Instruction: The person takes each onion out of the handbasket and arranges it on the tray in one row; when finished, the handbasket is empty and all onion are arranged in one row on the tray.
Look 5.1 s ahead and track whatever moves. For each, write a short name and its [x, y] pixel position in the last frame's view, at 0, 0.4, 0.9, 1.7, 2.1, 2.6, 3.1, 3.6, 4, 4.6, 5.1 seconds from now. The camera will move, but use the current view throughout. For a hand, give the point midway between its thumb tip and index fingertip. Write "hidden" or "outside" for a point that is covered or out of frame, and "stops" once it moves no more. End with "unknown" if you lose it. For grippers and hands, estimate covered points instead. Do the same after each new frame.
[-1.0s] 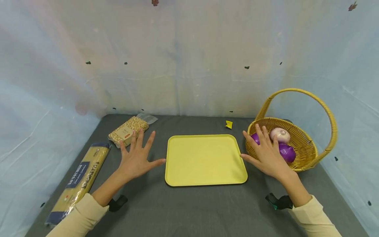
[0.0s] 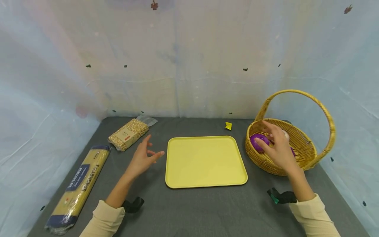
left hand: [154, 144] [159, 150] [162, 154] [164, 160] stops
right hand: [258, 131] [266, 128] [271, 126] [276, 121] [279, 119] [283, 117] [286, 115] [288, 112] [287, 111] [287, 115] [284, 118]

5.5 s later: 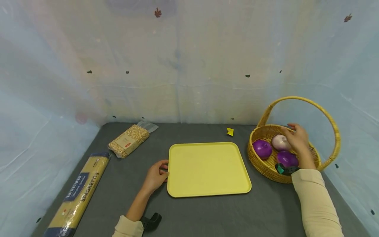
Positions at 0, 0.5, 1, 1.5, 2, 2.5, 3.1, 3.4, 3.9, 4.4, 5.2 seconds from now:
pale pink-white onion: [281, 143] [281, 143] [281, 141] [280, 141] [280, 140] [279, 140] [280, 139] [281, 137] [282, 131] [281, 126] [271, 119]
right hand: [285, 126] [282, 129] [279, 134] [277, 135] [277, 138] [275, 139] [275, 137] [276, 134] [277, 128] [277, 123] [264, 118]

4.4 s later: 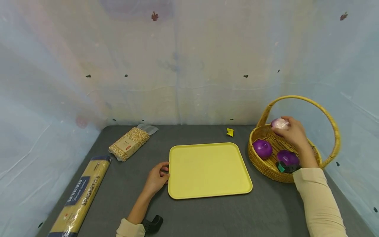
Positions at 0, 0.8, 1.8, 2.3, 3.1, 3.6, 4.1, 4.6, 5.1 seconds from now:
pale pink-white onion: [280, 126] [269, 119] [241, 124] [228, 126] [211, 133] [204, 138] [196, 146] [191, 153] [187, 158]
right hand: [277, 123] [263, 118] [234, 123] [221, 126] [205, 133] [197, 139] [189, 147] [184, 153] [180, 158]

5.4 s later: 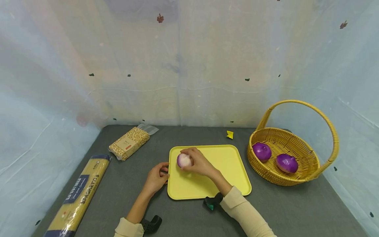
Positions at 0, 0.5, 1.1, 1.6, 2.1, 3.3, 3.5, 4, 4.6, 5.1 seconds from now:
right hand: [179, 161] [176, 163] [175, 163] [175, 162] [175, 163] [191, 145] [196, 142] [212, 132] [223, 127] [233, 124]

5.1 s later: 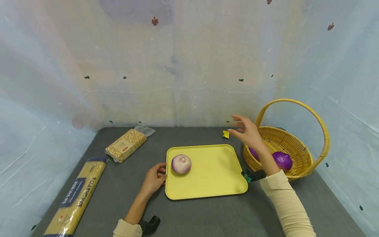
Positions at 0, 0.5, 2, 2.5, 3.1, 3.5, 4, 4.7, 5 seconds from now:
right hand: [228, 123] [239, 121] [256, 124] [259, 127] [262, 128] [262, 128] [257, 132] [251, 144] [251, 147]

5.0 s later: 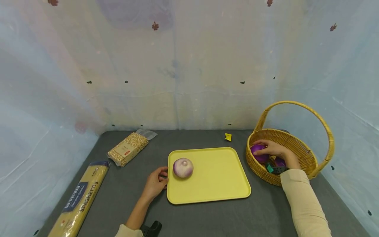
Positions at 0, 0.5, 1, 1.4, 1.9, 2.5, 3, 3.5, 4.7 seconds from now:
deep purple onion: [260, 153] [260, 153] [262, 147] [260, 141] [251, 137] [238, 140] [227, 144] [220, 149] [207, 164]
right hand: [253, 149] [253, 151] [255, 144] [253, 137] [244, 134] [231, 138] [220, 143] [212, 147] [199, 162]

